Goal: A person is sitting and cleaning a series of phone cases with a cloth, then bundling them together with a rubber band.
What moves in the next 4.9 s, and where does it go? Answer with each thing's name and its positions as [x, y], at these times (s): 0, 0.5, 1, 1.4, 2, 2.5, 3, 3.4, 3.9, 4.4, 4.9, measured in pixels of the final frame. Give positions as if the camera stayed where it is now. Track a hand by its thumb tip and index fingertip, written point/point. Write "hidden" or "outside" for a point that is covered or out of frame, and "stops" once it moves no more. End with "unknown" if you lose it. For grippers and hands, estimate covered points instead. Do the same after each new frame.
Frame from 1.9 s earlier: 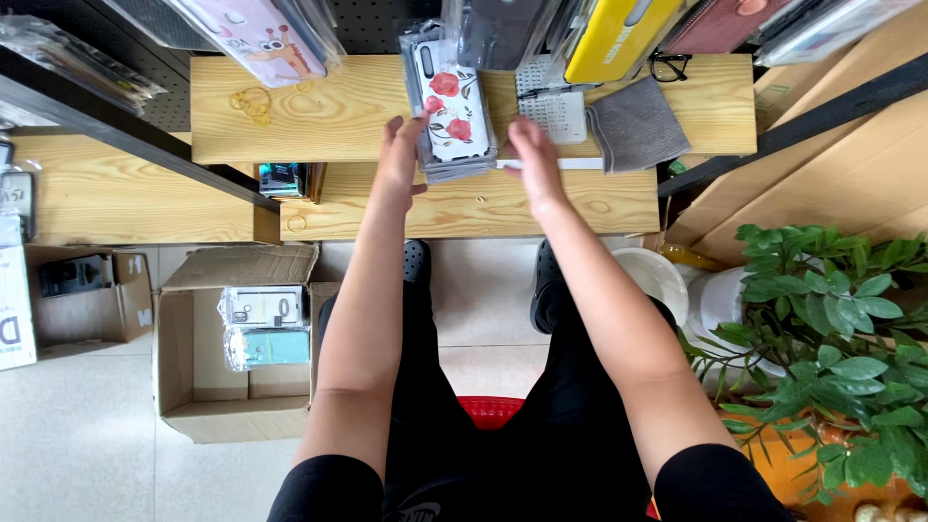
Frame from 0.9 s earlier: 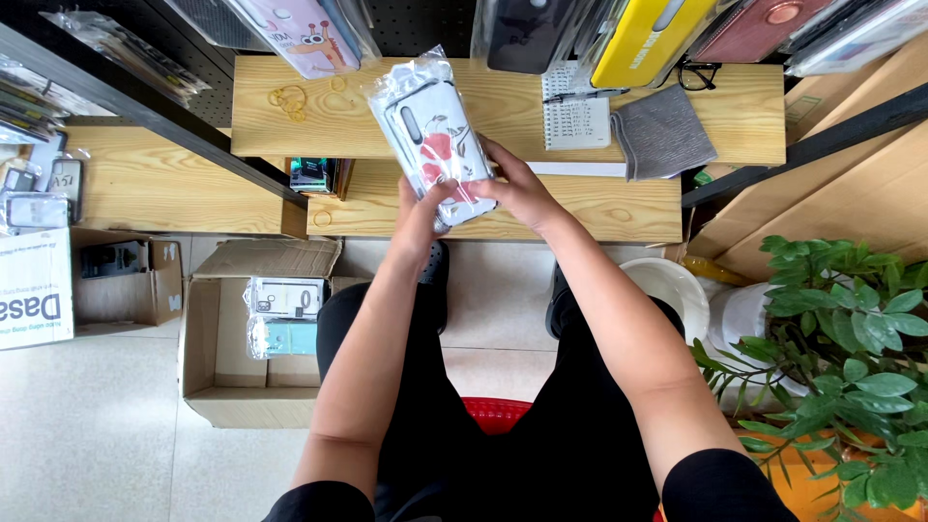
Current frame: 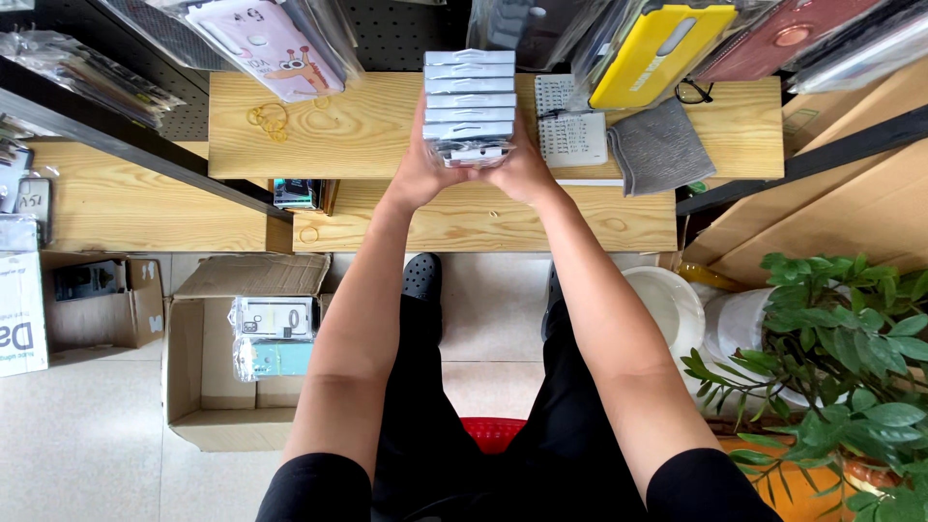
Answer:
stack of packaged phone cases: [470, 109] [470, 107] [463, 172] [460, 383] outside [491, 518] [489, 512] [494, 515] [497, 514] outside outside
left hand: [481, 171]/[428, 81] [486, 170]/[431, 82] [492, 223]/[450, 159] [429, 391]/[450, 365] [411, 490]/[439, 474] [392, 482]/[420, 469] [390, 490]/[421, 475] [393, 490]/[425, 476] [399, 491]/[431, 477] [416, 492]/[453, 477] [436, 505]/[479, 488]
right hand: [467, 170]/[498, 98] [462, 167]/[494, 105] [460, 245]/[518, 151] [495, 461]/[529, 377] outside outside outside outside outside outside outside

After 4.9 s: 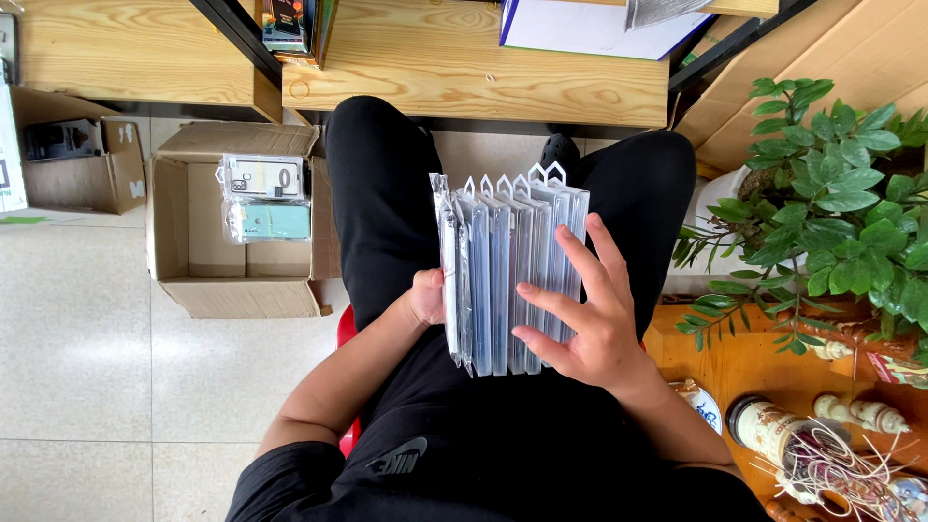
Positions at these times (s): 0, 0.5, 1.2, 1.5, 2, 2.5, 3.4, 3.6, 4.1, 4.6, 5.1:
stack of packaged phone cases: [508, 276] [510, 275] [514, 273] [512, 271] [503, 270] [421, 197] [456, 185] [465, 183] [463, 183] [463, 178] [488, 236]
left hand: [443, 274]/[483, 265] [445, 281]/[485, 271] [459, 281]/[491, 272] [468, 283]/[492, 271] [476, 286]/[487, 269] [424, 278]/[349, 167] [353, 102]/[348, 78] outside outside outside [428, 221]/[426, 209]
right hand: [516, 327]/[516, 291] [501, 319]/[513, 287] [485, 321]/[497, 293] [490, 297]/[517, 288] [479, 295]/[521, 255] [411, 284]/[491, 134] [506, 165]/[493, 195] [508, 174]/[490, 185] [503, 180]/[485, 186] [506, 171]/[498, 192] [536, 223]/[489, 216]

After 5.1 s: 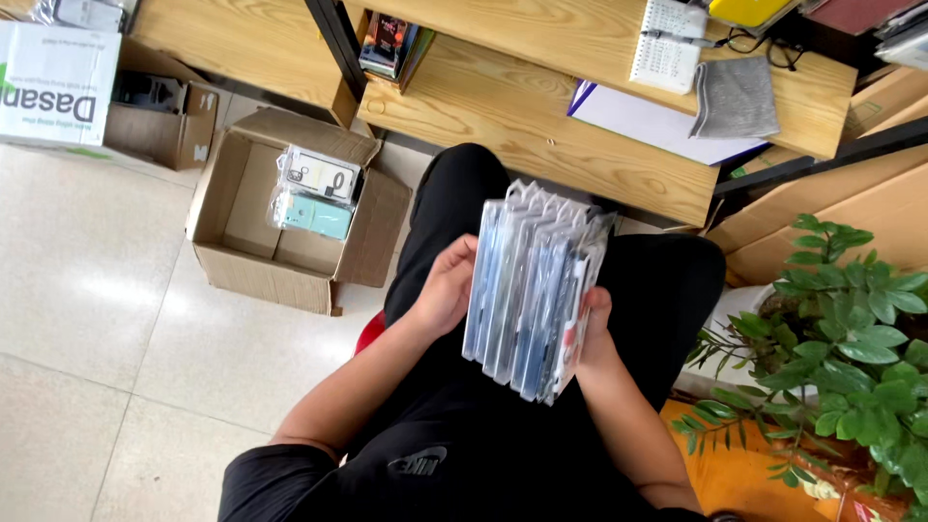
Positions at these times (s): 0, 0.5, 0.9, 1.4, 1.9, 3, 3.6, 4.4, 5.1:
stack of packaged phone cases: [534, 294] [569, 343] [541, 326] [526, 344] [552, 310] [483, 284] [486, 250] [504, 303] [514, 319]
yellow rubber band: hidden hidden [516, 244] [524, 315] [533, 393] [481, 302] [485, 308] [492, 322] [496, 338]
left hand: [481, 265]/[483, 255] [462, 274]/[507, 245] [472, 284]/[530, 207] [528, 352]/[622, 313] [520, 477]/[588, 469] [435, 294]/[443, 292] [470, 328]/[416, 208] [446, 285]/[514, 267] [461, 275]/[515, 272]
right hand: [582, 295]/[538, 276] [596, 350]/[565, 311] [553, 350]/[590, 252] [514, 362]/[546, 266] [569, 315]/[586, 255] [537, 346]/[588, 284] [481, 336]/[550, 217] [530, 338]/[554, 283] [545, 355]/[571, 310]

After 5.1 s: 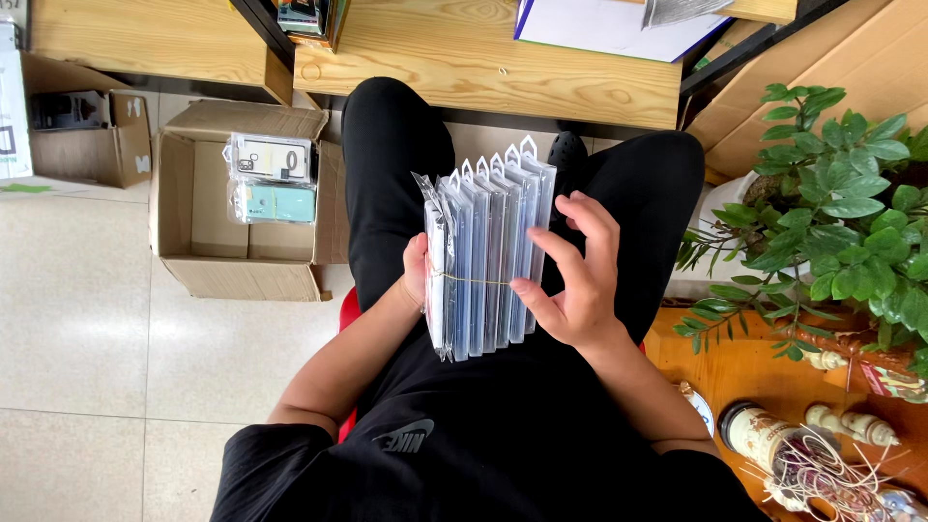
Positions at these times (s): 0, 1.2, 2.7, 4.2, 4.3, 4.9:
stack of packaged phone cases: [484, 257] [495, 261] [500, 260] [503, 261] [502, 259] [444, 157]
left hand: [421, 224]/[476, 209] [439, 229]/[490, 223] [444, 231]/[483, 240] [447, 234]/[488, 243] [446, 235]/[486, 242] [443, 253]/[367, 124]
right hand: [513, 282]/[532, 230] [499, 304]/[516, 253] [474, 306]/[482, 252] [462, 316]/[467, 271] [464, 312]/[466, 266] [450, 257]/[485, 139]

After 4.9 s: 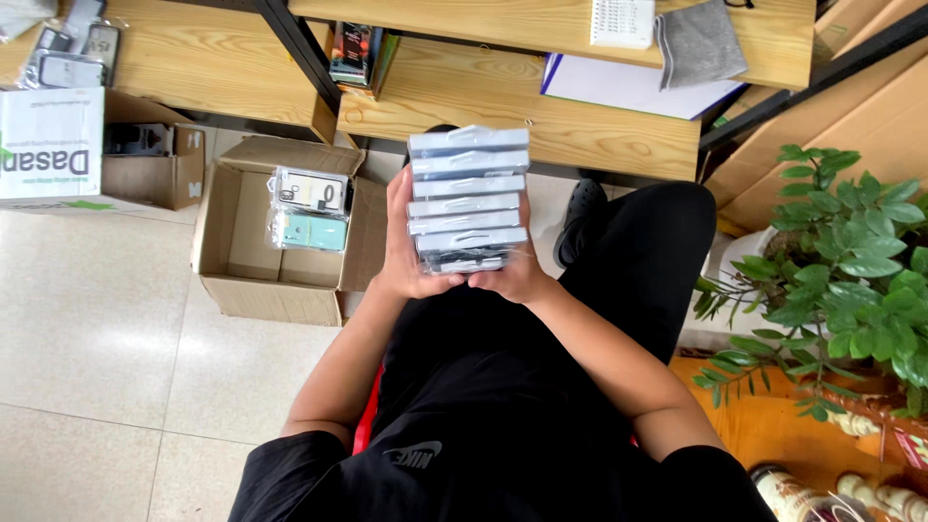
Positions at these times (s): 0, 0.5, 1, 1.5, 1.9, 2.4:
stack of packaged phone cases: [468, 200] [448, 210] [468, 217] [465, 156] [523, 45] outside
left hand: [462, 286]/[403, 168] [449, 289]/[395, 190] [462, 304]/[428, 200] [461, 190]/[406, 123] [526, 24]/[493, 27] outside
right hand: [468, 291]/[507, 185] [469, 277]/[493, 177] [519, 270]/[517, 174] [475, 223]/[514, 130] [549, 8]/[536, 34] [551, 3]/[545, 1]

